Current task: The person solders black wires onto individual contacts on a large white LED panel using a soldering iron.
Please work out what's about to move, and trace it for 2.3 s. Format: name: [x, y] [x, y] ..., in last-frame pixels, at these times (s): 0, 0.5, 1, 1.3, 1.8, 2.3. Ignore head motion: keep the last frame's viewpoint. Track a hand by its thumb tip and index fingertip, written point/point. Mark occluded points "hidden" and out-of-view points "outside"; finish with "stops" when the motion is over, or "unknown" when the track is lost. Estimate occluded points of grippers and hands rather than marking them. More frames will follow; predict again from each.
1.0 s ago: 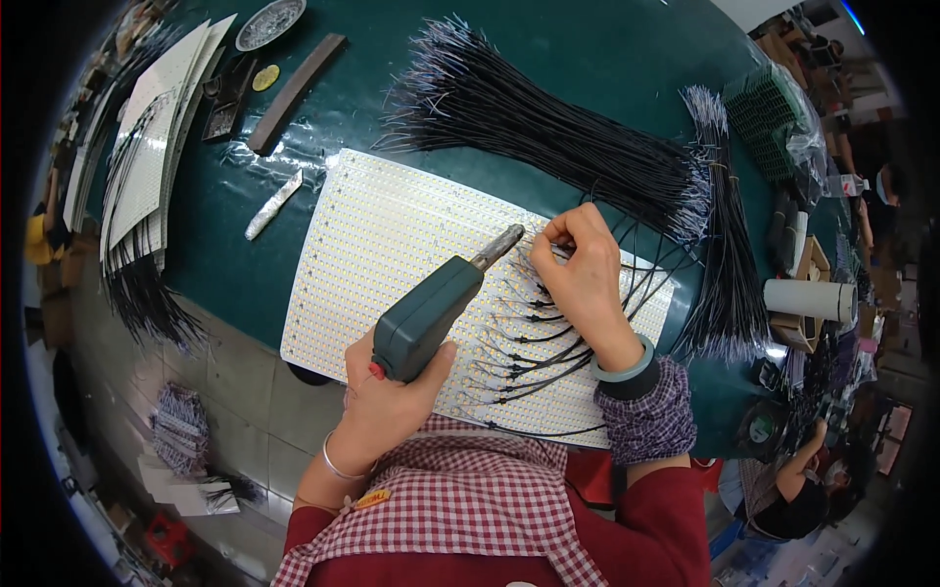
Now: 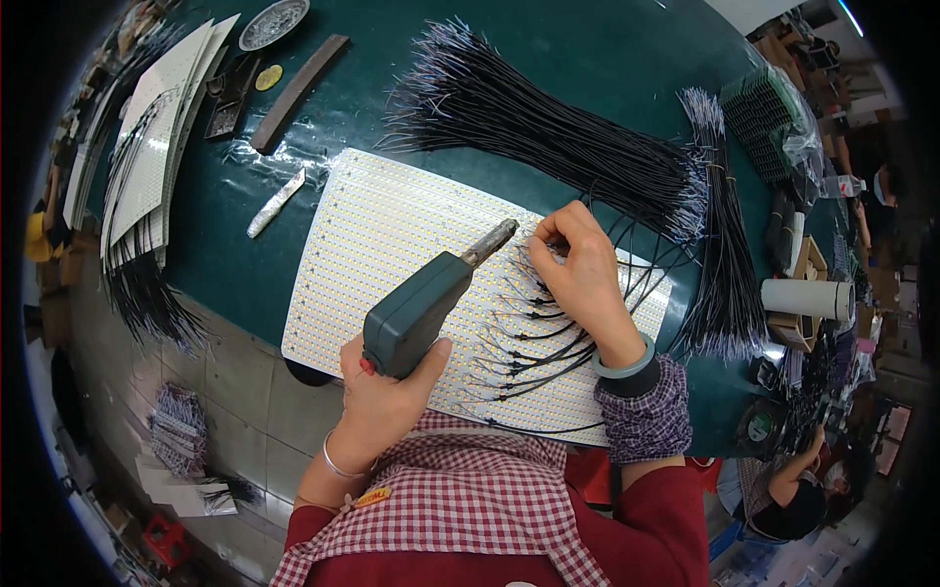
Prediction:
dark green soldering gun: [425, 307] [421, 307] [364, 299] [316, 296] [295, 302] [303, 303]
black wire: hidden hidden hidden hidden [456, 110] [491, 107]
left hand: [444, 343]/[432, 333] [445, 347]/[432, 337] [402, 340]/[380, 308] [359, 334]/[334, 299] [333, 333]/[310, 310] [346, 338]/[323, 308]
right hand: [537, 241]/[545, 240] [537, 240]/[546, 241] [542, 238]/[548, 236] [520, 191]/[523, 186] [451, 109]/[458, 109] [472, 100]/[480, 98]

